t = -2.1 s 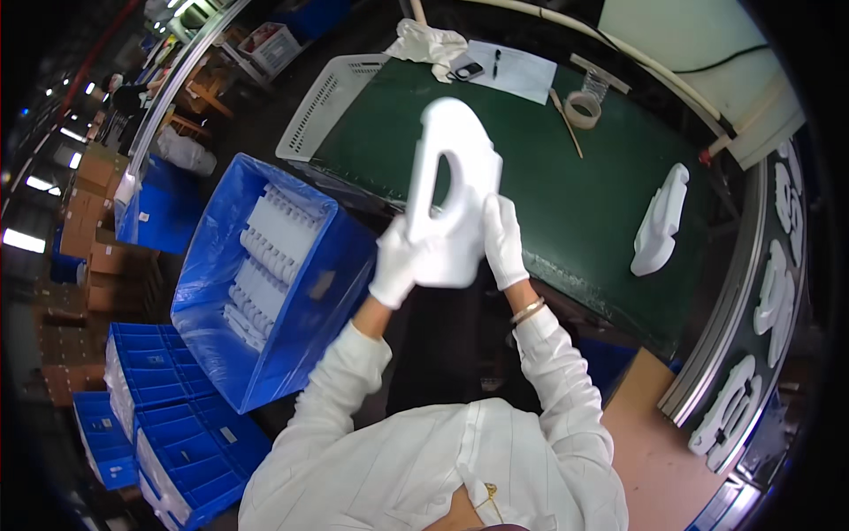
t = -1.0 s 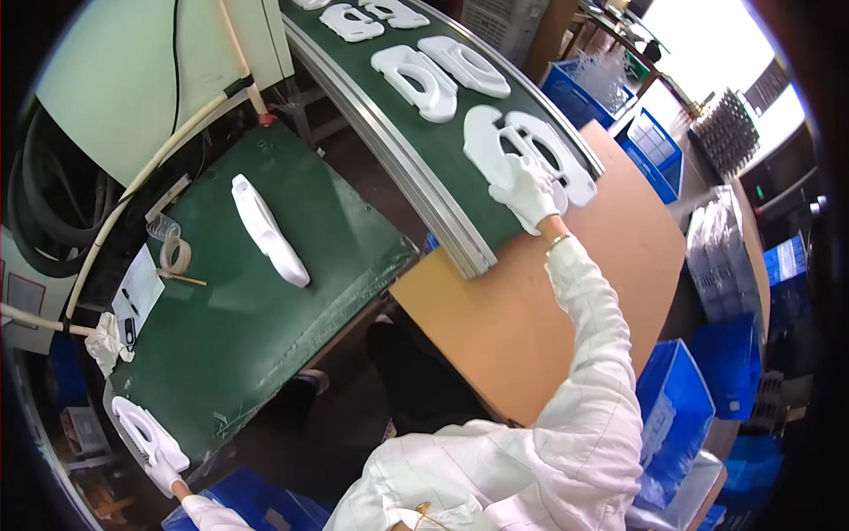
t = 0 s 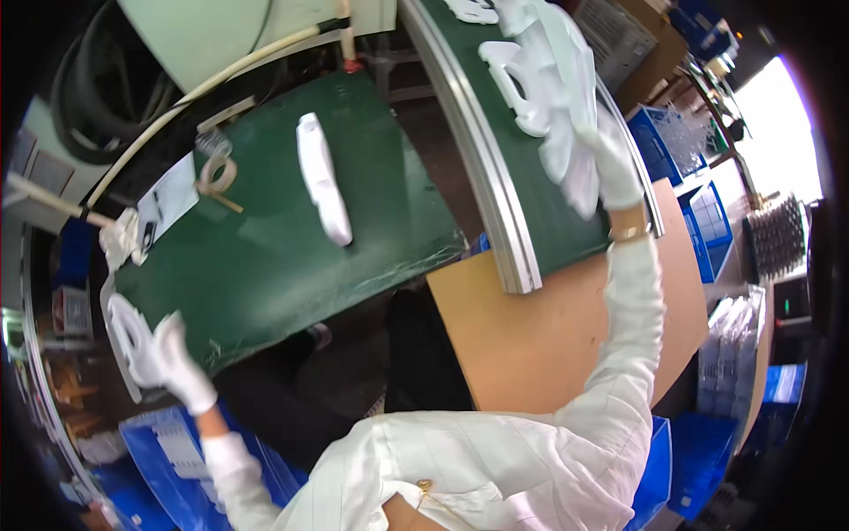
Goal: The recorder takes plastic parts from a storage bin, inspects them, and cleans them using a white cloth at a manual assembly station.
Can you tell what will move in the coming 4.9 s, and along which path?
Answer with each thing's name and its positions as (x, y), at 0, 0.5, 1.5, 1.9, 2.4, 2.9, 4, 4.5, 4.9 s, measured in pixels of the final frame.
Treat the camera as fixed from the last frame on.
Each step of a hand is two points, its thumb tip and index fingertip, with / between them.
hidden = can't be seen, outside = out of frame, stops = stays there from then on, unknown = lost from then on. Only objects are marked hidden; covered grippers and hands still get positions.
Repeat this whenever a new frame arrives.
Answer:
notched white plastic half shell: (570, 100) (331, 348) (252, 370) (222, 433) (207, 433) (227, 381) (210, 422) (195, 420) (213, 427)
white plastic half shell with oval hole: (564, 133) (391, 370) (315, 356) (257, 391) (219, 386) (194, 426) (218, 413) (201, 410) (216, 417)
notched white plastic half shell: (619, 205) (619, 205) (531, 77) (227, 283) (241, 267) stops
white plastic half shell with oval hole: (515, 85) (515, 85) (513, 50) (221, 284) (241, 297) stops
left hand: (175, 331)/(174, 317) (327, 368)/(340, 340) (275, 388)/(280, 365) (249, 439)/(243, 415) (233, 434)/(234, 429) (205, 446)/(191, 418) (209, 428)/(210, 396) (184, 435)/(174, 396) (191, 437)/(181, 398)
right hand: (579, 129)/(562, 103) (524, 236)/(523, 224) (503, 83)/(516, 72) (255, 307)/(243, 295) (226, 378)/(221, 374) (239, 354)/(232, 362) (235, 440)/(207, 387) (181, 402)/(171, 366) (183, 394)/(184, 373)

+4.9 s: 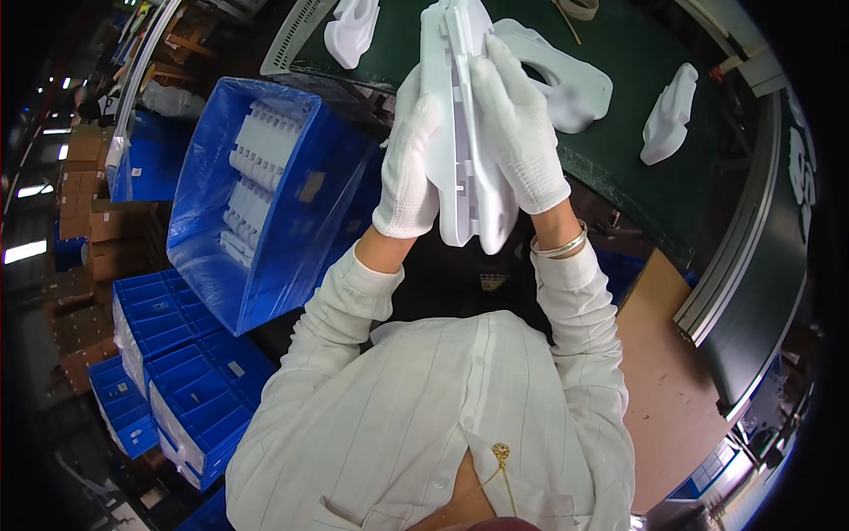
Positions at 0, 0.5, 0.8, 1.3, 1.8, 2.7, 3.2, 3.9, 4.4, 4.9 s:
notched white plastic half shell: (478, 126) (478, 137) (475, 136) (477, 140) (475, 143) (483, 140) (476, 146) (456, 113) (445, 92) (427, 132)
white plastic half shell with oval hole: (442, 126) (446, 135) (445, 134) (441, 138) (440, 141) (453, 134) (455, 141) (425, 112) (433, 101) (418, 142)
left hand: (426, 104)/(437, 71) (430, 107)/(441, 73) (431, 105)/(443, 77) (424, 105)/(442, 81) (427, 106)/(443, 77) (434, 113)/(453, 81) (440, 118)/(453, 83) (457, 123)/(435, 83) (381, 94)/(397, 70) (323, 84)/(339, 68)
right hand: (481, 67)/(480, 60) (483, 74)/(485, 72) (462, 92)/(479, 54) (472, 76)/(473, 71) (473, 80)/(487, 55) (491, 92)/(522, 64) (490, 96)/(518, 64) (531, 112)/(564, 81) (495, 192)/(494, 171) (492, 218)/(500, 204)

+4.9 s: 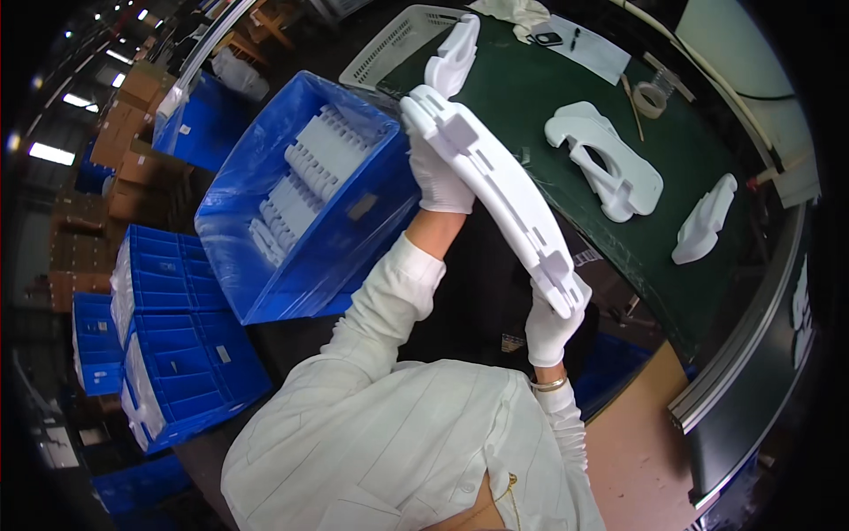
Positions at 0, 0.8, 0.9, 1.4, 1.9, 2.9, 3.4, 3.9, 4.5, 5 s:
notched white plastic half shell: (504, 192) (513, 213) (520, 210) (515, 216) (520, 225) (530, 136) (451, 58) (458, 59) (458, 66) (458, 66)
white plastic half shell with oval hole: (494, 199) (500, 220) (508, 218) (506, 223) (515, 235) (518, 135) (443, 53) (451, 53) (450, 61) (450, 61)
notched white plastic half shell: (610, 154) (610, 154) (610, 154) (610, 154) (610, 154) (610, 154) (610, 154) (610, 154) (610, 149) (697, 197)
white plastic half shell with oval hole: (598, 165) (598, 165) (598, 165) (598, 165) (598, 165) (598, 165) (598, 165) (598, 165) (598, 165) (593, 143)
left hand: (422, 117)/(440, 106) (405, 88)/(450, 133) (433, 102)/(463, 137) (496, 157)/(494, 174) (550, 212)/(533, 215) (547, 196)/(514, 136) (450, 78)/(440, 65) (470, 92)/(436, 67) (585, 183)/(584, 181) (639, 173)/(624, 149)
right hand: (537, 284)/(549, 272) (543, 290)/(567, 278) (548, 288)/(570, 278) (556, 284)/(565, 267) (550, 278)/(558, 262) (525, 207)/(541, 187) (535, 176)/(542, 157) (696, 236)/(709, 248) (608, 174)/(616, 168) (692, 216)/(691, 211)

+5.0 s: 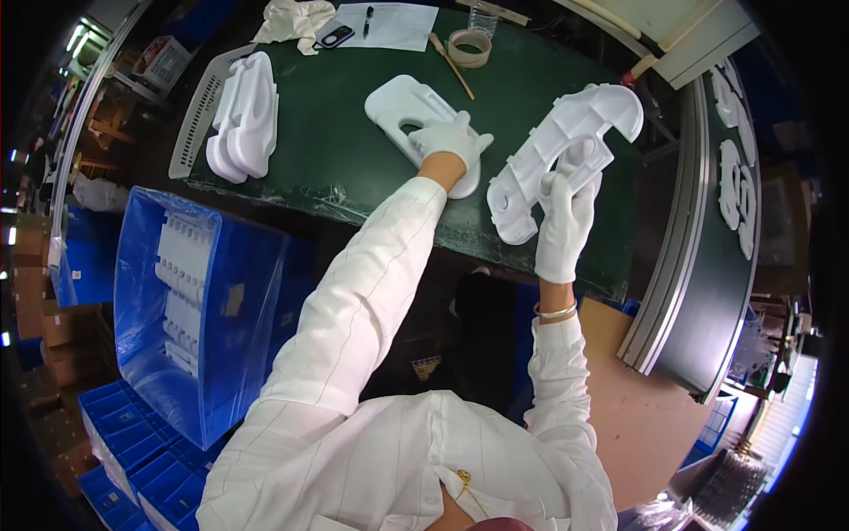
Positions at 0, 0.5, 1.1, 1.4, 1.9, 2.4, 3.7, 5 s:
notched white plastic half shell: (557, 153) (507, 190) (430, 275) (445, 296) (443, 311) (444, 314) (434, 310) (408, 291)
white plastic half shell with oval hole: (419, 130) (427, 175) (398, 270) (420, 282) (414, 304) (416, 304) (405, 301) (415, 271)
left hand: (483, 139)/(458, 118) (392, 164)/(406, 135) (389, 310)/(410, 245) (414, 332)/(410, 265) (408, 339)/(411, 272) (407, 335)/(409, 272) (402, 335)/(407, 281) (257, 261)/(295, 218)
right hand: (558, 177)/(556, 169) (505, 212)/(513, 197) (457, 302)/(450, 270) (426, 328)/(461, 264) (438, 321)/(465, 264) (439, 323)/(469, 272) (418, 346)/(439, 297) (444, 347)/(470, 317)

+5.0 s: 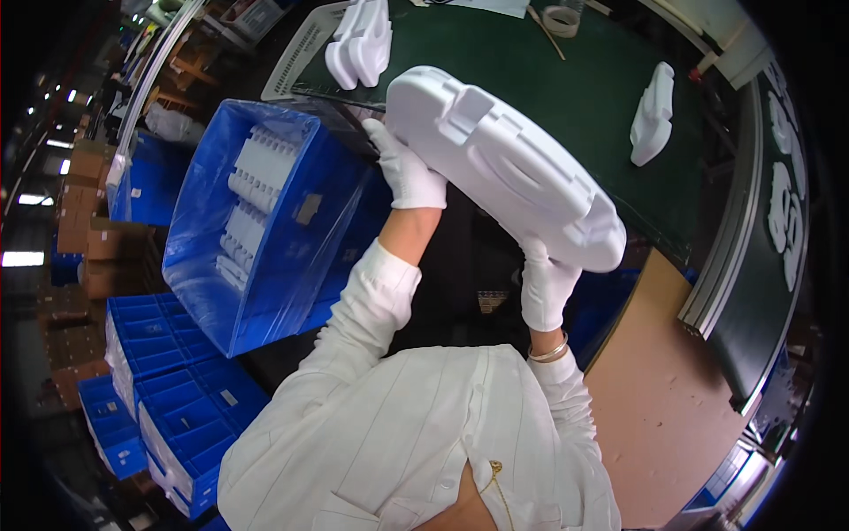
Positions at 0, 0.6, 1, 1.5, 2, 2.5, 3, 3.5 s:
notched white plastic half shell: (504, 170) (492, 197) (491, 192) (488, 198) (502, 213) (506, 204) (543, 163) (567, 137)
white plastic half shell with oval hole: (511, 157) (480, 209) (481, 204) (477, 209) (493, 227) (500, 218) (535, 157) (556, 128)
left hand: (369, 121)/(408, 100) (352, 91)/(403, 119) (382, 118)/(425, 129) (440, 144)/(450, 153) (499, 185)/(494, 187) (530, 197)/(520, 192) (523, 159)/(515, 152) (569, 125)/(562, 131)
right hand: (529, 236)/(554, 216) (520, 252)/(541, 231) (515, 243)/(540, 225) (515, 240)/(524, 217) (503, 231)/(519, 208) (499, 226)/(517, 200) (602, 161)/(581, 151) (583, 158)/(569, 162)

